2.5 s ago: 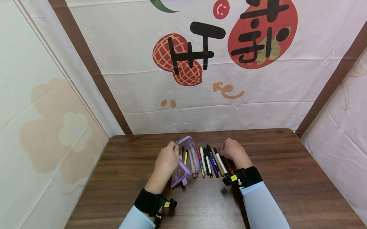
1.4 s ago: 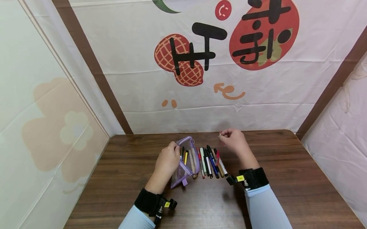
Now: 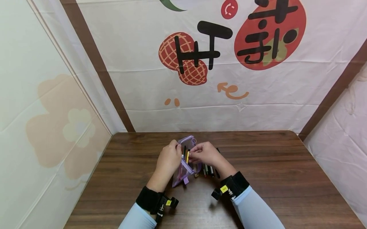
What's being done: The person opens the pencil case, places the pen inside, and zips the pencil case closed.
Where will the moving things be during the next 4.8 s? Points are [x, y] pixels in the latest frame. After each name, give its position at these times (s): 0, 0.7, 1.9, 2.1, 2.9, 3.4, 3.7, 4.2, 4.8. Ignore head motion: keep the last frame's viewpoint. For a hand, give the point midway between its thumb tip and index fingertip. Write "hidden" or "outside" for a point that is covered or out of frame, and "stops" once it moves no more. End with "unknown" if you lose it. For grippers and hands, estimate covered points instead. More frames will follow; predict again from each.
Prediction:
white marker with black cap: [223, 163] [223, 163] [223, 163] [223, 163] [225, 160] [225, 159] [219, 153] [205, 147] [187, 155]
right hand: [182, 154] [206, 148] [215, 155] [214, 155] [216, 154] [215, 153] [209, 146] [198, 140] [182, 150]

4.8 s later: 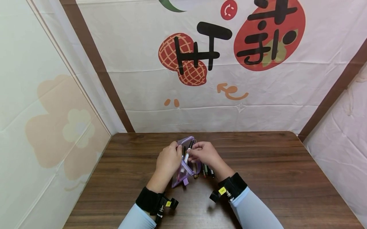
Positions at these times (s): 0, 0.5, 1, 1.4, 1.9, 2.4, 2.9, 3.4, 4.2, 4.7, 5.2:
white marker with black cap: [187, 156] [182, 164] hidden hidden hidden hidden hidden hidden hidden hidden hidden
tan wooden pen: [221, 165] [221, 165] [221, 165] [221, 165] [221, 165] [221, 165] [223, 165] [222, 161] [205, 145] [189, 156] [187, 156]
right hand: [181, 151] [179, 154] [198, 148] [206, 153] [209, 157] [210, 158] [210, 158] [212, 155] [199, 140] [183, 152] [176, 156]

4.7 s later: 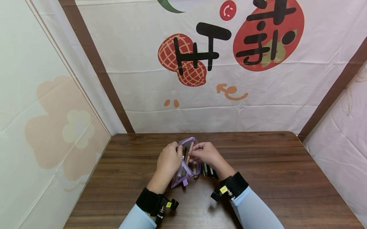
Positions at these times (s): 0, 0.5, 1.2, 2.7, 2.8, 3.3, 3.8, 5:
black pen: [215, 161] [215, 161] [215, 161] [214, 159] [214, 159] [216, 156] [216, 152] [186, 152]
right hand: [182, 152] [176, 157] [196, 149] [206, 157] [206, 157] [209, 156] [210, 152] [179, 156]

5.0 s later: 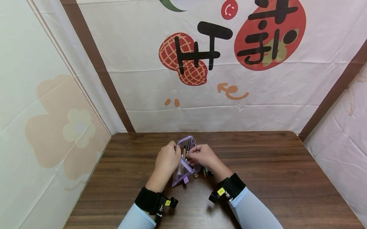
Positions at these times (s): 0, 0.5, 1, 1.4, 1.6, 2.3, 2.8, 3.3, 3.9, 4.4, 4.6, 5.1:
blue pen with black cap: [214, 165] [214, 165] [214, 165] [214, 165] [214, 165] [215, 166] [216, 164] [214, 154] [199, 146] [186, 156] [183, 161] hidden
left hand: [171, 148] [168, 148] stops
right hand: [180, 155] [176, 157] [193, 151] [203, 155] [204, 158] [206, 159] [207, 158] [206, 148] [194, 141] [180, 151] [177, 155] [183, 152]

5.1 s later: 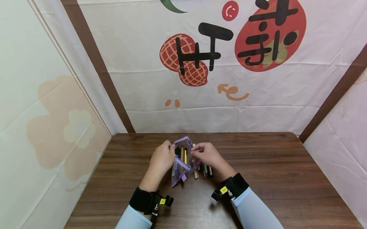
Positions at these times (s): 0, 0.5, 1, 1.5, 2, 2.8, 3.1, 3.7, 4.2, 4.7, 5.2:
slim white pen with black cap: [210, 169] [210, 169] [210, 169] [210, 169] [211, 164] [213, 164] [214, 163] [213, 159] [209, 150] [199, 144] [183, 158]
right hand: [184, 153] [197, 150] [200, 154] [201, 155] [203, 156] [203, 157] [202, 157] [204, 154] [201, 141] [194, 137] [178, 152]

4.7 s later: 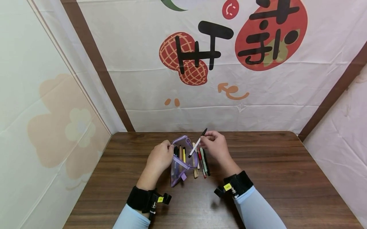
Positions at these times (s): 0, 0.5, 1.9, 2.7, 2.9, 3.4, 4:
slim white pen with black cap: [198, 143] [183, 157] [177, 163] stops
slim black pen: [207, 162] [207, 162] [207, 162] [208, 162] [208, 162] [208, 161] [209, 155]
left hand: [165, 147] [165, 147] [163, 148] [157, 147] stops
right hand: [194, 137] [177, 152] [196, 153] [198, 153] [199, 153] [199, 157] [200, 152]

